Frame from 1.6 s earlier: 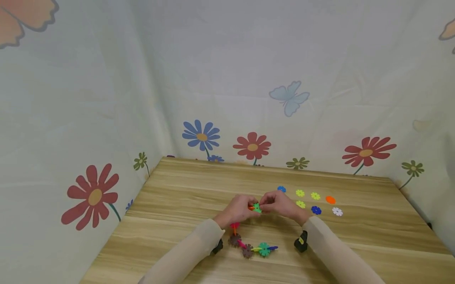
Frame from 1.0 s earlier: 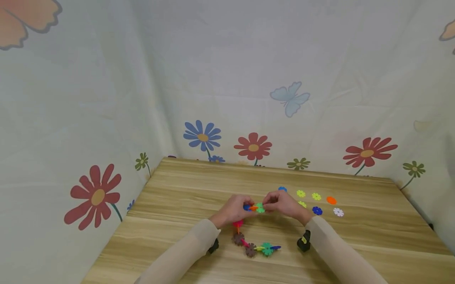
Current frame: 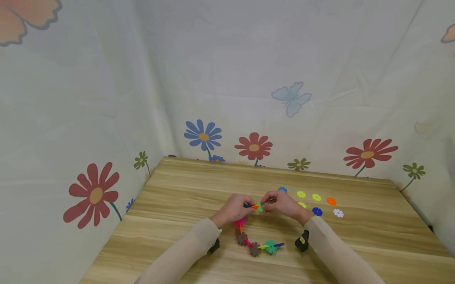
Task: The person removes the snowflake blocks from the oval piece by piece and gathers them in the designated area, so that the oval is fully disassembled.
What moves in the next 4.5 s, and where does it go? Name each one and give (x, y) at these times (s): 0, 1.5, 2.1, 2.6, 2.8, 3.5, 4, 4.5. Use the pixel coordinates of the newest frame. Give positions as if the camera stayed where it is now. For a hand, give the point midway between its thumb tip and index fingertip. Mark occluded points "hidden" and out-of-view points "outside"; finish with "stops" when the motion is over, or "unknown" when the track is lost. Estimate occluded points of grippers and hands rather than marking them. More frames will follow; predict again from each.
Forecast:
green snowflake block: (260, 207) hidden (301, 198) (323, 207) (329, 210) (340, 227) stops

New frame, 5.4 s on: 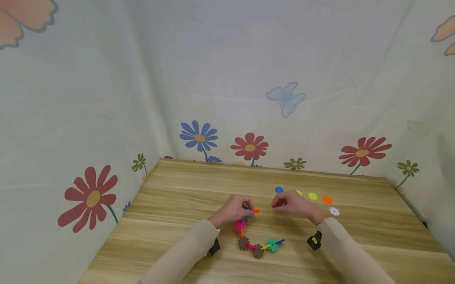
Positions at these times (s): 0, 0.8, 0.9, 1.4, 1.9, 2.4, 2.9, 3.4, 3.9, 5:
multicolored chain of snowflake blocks: (244, 243) (246, 243) (248, 243) (246, 238) (242, 234) (242, 235) (242, 235) (243, 235) (235, 234) (237, 234)
orange snowflake block: (256, 211) (258, 210) (258, 210) (260, 208) (261, 206) (261, 206) (262, 205) (261, 205) (285, 194) (306, 213)
right hand: (268, 207) (254, 211) (255, 210) (257, 207) (257, 207) (255, 207) (257, 207) (256, 207) (277, 197) (298, 210)

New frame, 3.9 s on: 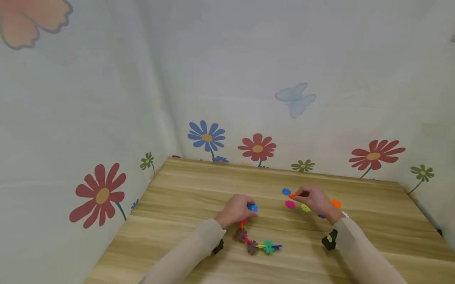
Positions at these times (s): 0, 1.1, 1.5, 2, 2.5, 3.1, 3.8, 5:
orange snowflake block: (293, 196) (314, 215) (317, 222) stops
blue snowflake block: (253, 208) (256, 209) (256, 209) (258, 210) (259, 210) (260, 209) (263, 211) (266, 210)
right hand: (284, 198) (306, 212) (309, 217) (310, 219) (298, 213) (277, 206) (261, 206) (264, 207)

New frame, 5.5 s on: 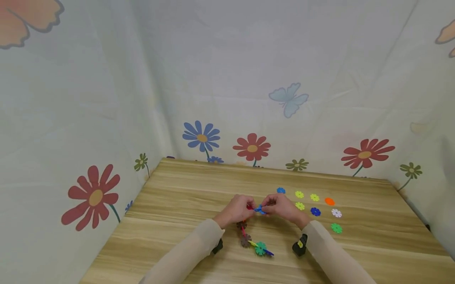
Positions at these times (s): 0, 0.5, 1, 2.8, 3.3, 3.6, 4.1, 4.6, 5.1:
blue snowflake block: (261, 210) (261, 210) (264, 210) hidden (284, 197) (290, 197) (296, 208) (295, 215) (294, 215)

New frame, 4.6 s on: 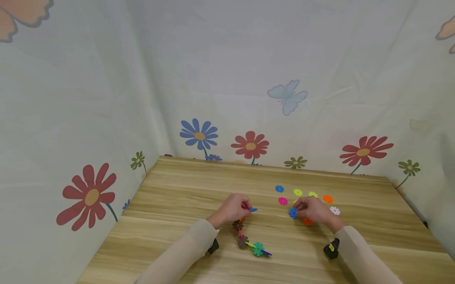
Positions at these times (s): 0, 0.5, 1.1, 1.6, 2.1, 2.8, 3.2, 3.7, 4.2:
blue snowflake block: (253, 210) (255, 210) (256, 209) (258, 208) (259, 208) (260, 205) (260, 205) (260, 202) (267, 201)
right hand: (288, 209) (288, 210) (288, 208) (263, 208) (253, 208) (253, 206) (253, 206) (253, 205) (260, 201)

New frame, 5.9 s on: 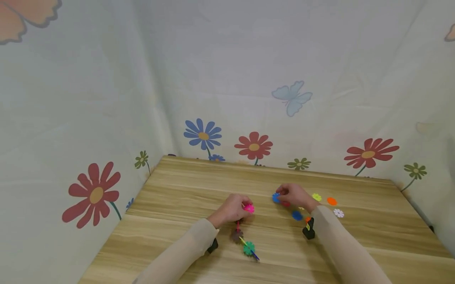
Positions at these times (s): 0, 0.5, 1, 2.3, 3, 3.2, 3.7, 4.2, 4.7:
pink snowflake block: (250, 208) (250, 209) (251, 208) (253, 207) (255, 208) (256, 207) (257, 207) (259, 205) (263, 206)
right hand: (272, 195) (268, 193) (269, 192) (253, 204) (252, 207) stops

